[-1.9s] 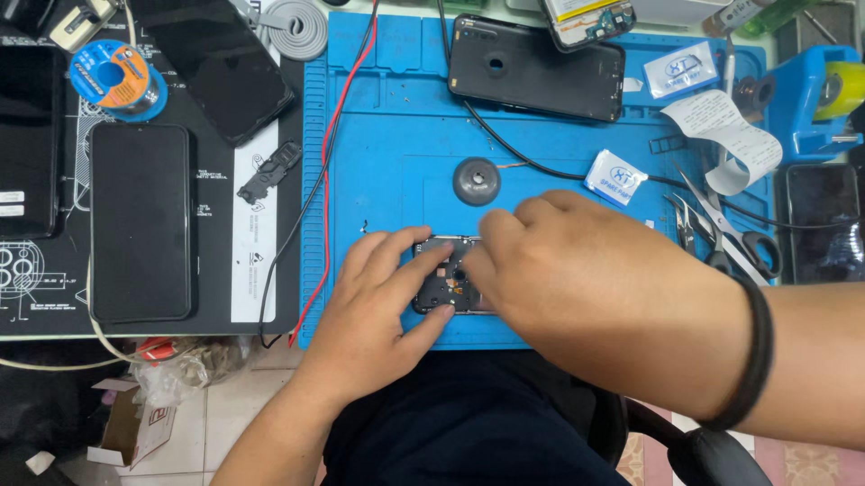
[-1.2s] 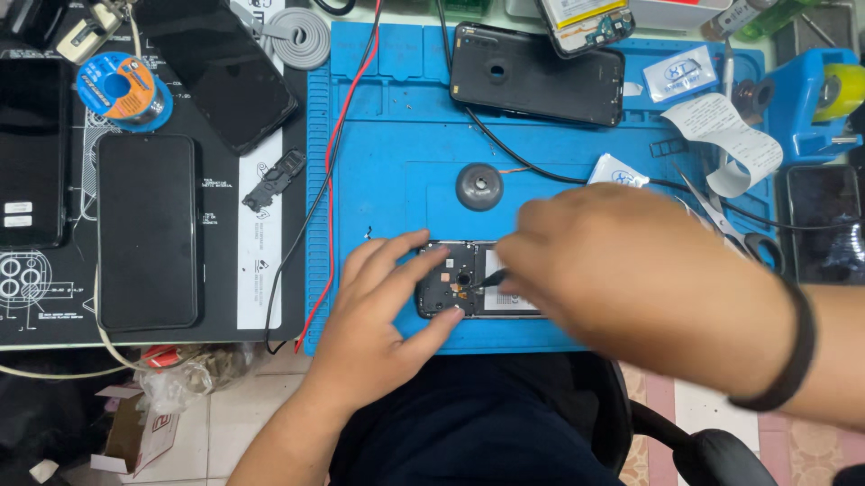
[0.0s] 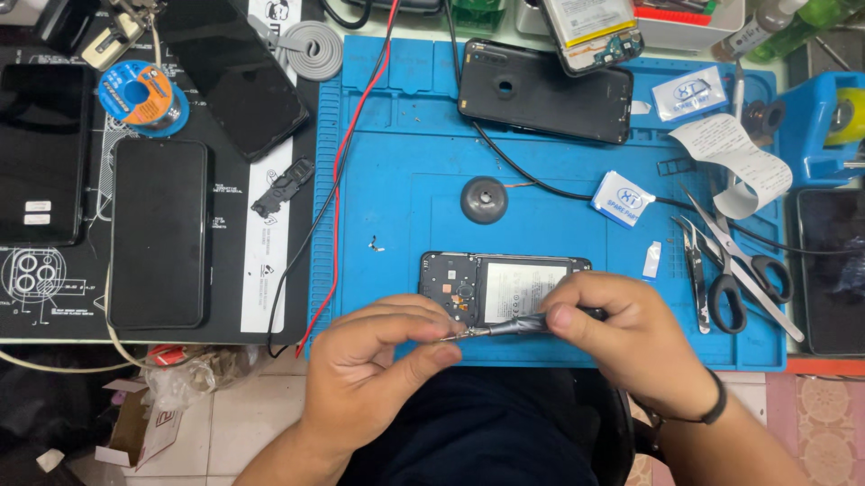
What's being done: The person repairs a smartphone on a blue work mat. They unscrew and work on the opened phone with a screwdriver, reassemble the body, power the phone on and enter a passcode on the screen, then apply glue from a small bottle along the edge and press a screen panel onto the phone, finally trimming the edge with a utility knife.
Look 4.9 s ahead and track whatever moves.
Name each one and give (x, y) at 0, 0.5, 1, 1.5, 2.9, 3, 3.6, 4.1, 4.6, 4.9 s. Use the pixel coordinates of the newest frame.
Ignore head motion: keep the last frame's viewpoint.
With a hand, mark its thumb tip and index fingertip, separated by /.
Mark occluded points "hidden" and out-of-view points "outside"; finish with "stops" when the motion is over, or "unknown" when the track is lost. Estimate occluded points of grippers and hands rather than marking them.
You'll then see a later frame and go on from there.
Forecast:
silver precision screwdriver: (527, 324) (549, 294) hidden hidden (693, 253) (691, 258) (670, 264) (660, 241) (619, 216) hidden
left hand: (453, 366)/(447, 322) (464, 291)/(442, 226) (532, 290)/(522, 241) (557, 272)/(549, 227) (626, 273)/(618, 256) (620, 279)/(613, 261) (587, 278)/(586, 261) (547, 273)/(524, 203) (540, 275)/(511, 195) (574, 278)/(544, 198)
right hand: (549, 315)/(544, 319) (578, 312)/(582, 294) (640, 321)/(604, 301) (672, 285)/(632, 262) (724, 264)/(720, 236) (719, 269)/(718, 242) (703, 268)/(697, 249) (690, 252)/(693, 230) (640, 239)/(651, 215) (657, 252)/(631, 226)

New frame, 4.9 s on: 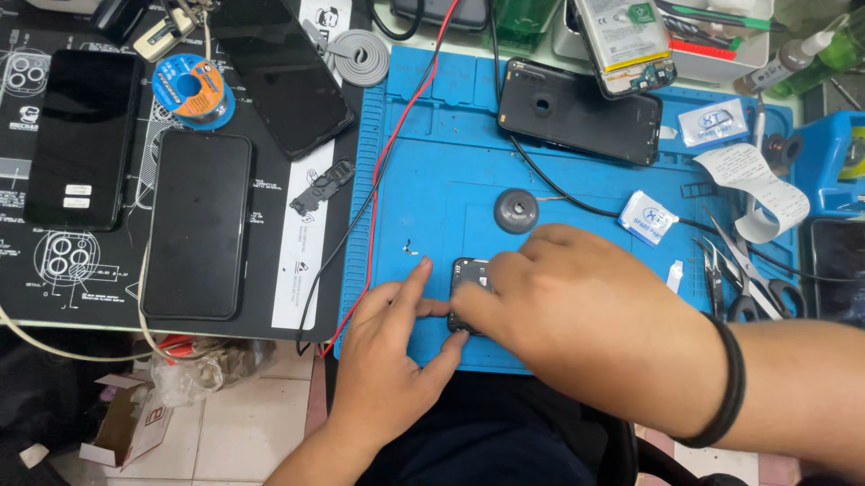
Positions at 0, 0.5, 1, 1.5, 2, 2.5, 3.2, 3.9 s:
silver precision screwdriver: hidden hidden hidden (464, 292) (554, 324) (538, 318) (508, 307) (513, 271)
left hand: (457, 335)/(427, 258) (472, 332)/(439, 259) (450, 332)/(420, 260) (451, 330)/(418, 259) (483, 346)/(469, 324) (459, 328)/(453, 305) (411, 310)/(420, 291) (404, 297)/(337, 185)
right hand: (507, 325)/(481, 300) (511, 323)/(489, 297) (474, 307)/(476, 280) (503, 316)/(506, 289) (572, 342)/(580, 315) (554, 336)/(560, 315) (532, 318)/(532, 298) (539, 287)/(538, 259)

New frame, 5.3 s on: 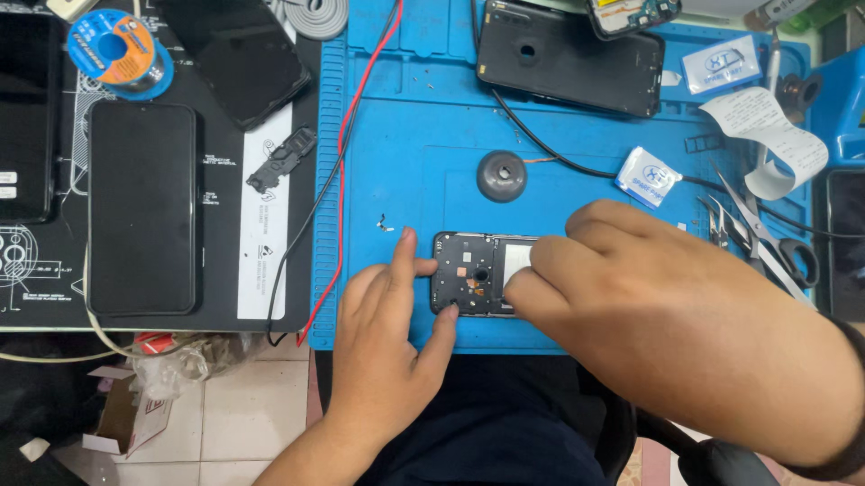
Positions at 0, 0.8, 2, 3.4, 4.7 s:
silver precision screwdriver: hidden hidden (539, 287) (506, 308) hidden
left hand: (449, 316)/(404, 230) (423, 297)/(394, 226) (460, 313)/(449, 292) (418, 340)/(409, 322) (455, 281)/(380, 187)
right hand: (567, 321)/(560, 304) (530, 305)/(560, 308) (560, 295)/(570, 278) (524, 310)/(530, 294) (479, 218)/(462, 184)

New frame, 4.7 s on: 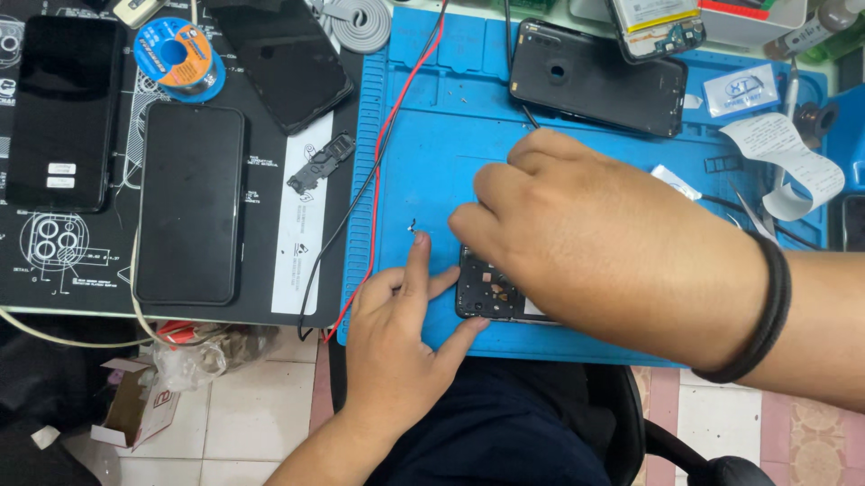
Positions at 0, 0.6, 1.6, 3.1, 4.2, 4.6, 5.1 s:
silver precision screwdriver: hidden hidden (570, 309) (500, 295) hidden hidden (526, 321)
left hand: (482, 321)/(415, 228) (475, 324)/(409, 234) (489, 338)/(478, 316) (466, 331)/(406, 238) (476, 325)/(432, 253) (460, 335)/(424, 258) (465, 343)/(456, 325)
right hand: (515, 267)/(501, 235) (492, 272)/(498, 237) (601, 329)/(597, 292) (518, 323)/(534, 305) (513, 327)/(479, 301) (494, 335)/(461, 315) (540, 347)/(552, 310)

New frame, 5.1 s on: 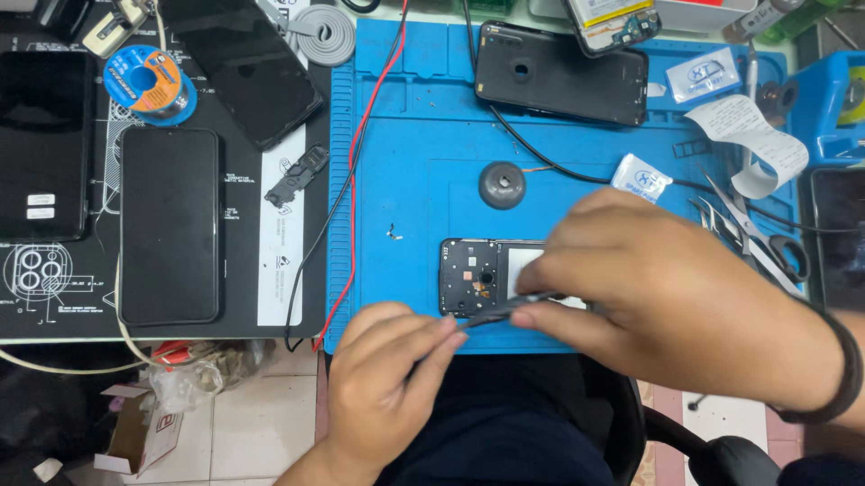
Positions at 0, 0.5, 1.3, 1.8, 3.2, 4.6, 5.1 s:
silver precision screwdriver: (514, 308) (552, 343) (541, 370) (551, 378) (498, 320) hidden hidden
left hand: (458, 336)/(448, 319) (473, 385)/(458, 369) (466, 419)/(451, 402) (481, 423)/(465, 410) (481, 331)/(434, 254) (441, 340)/(401, 267) (443, 340)/(400, 264)
right hand: (529, 333)/(537, 296) (576, 355)/(574, 333) (562, 382)/(559, 356) (572, 380)/(574, 365) (539, 348)/(538, 330) (482, 370)/(468, 342) (481, 364)/(483, 331)

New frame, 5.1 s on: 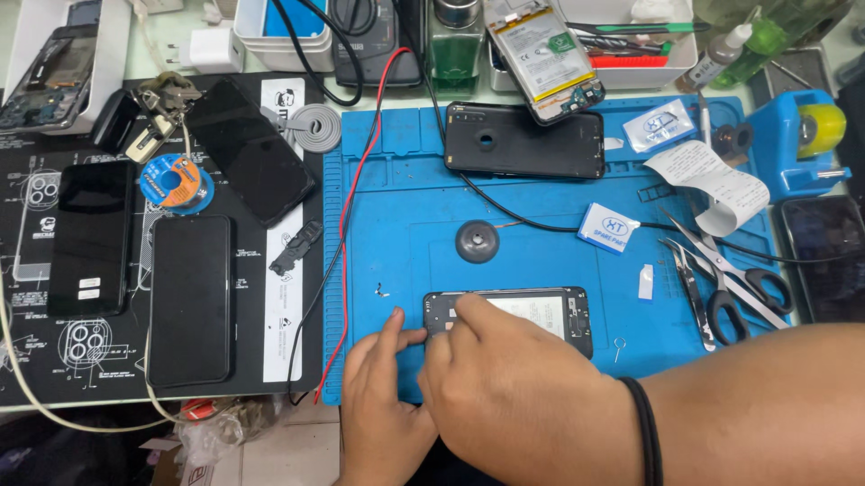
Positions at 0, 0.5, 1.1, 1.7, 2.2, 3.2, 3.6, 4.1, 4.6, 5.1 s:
silver precision screwdriver: hidden (446, 205) (428, 210) stops
opened black smartphone without back cover: (514, 313) (514, 313) (507, 317) (481, 279) (502, 262) (524, 280) (521, 285) (525, 289) (528, 289) (536, 285)
left hand: (444, 379)/(395, 307) (455, 365)/(391, 305) (449, 371)/(386, 305) (530, 355)/(485, 248) (500, 307)/(489, 243) (557, 369)/(539, 285) (554, 372)/(540, 294) (560, 377)/(551, 299) (562, 370)/(551, 296) (488, 303)/(510, 269)
right hand: (469, 402)/(470, 369) (468, 203)/(453, 187) (535, 366)/(495, 278) (525, 329)/(500, 242) (518, 302)/(507, 227) (554, 317)/(543, 278) (565, 308)/(558, 290) (566, 312)/(562, 296) (570, 313)/(565, 295) (559, 310)/(552, 286)

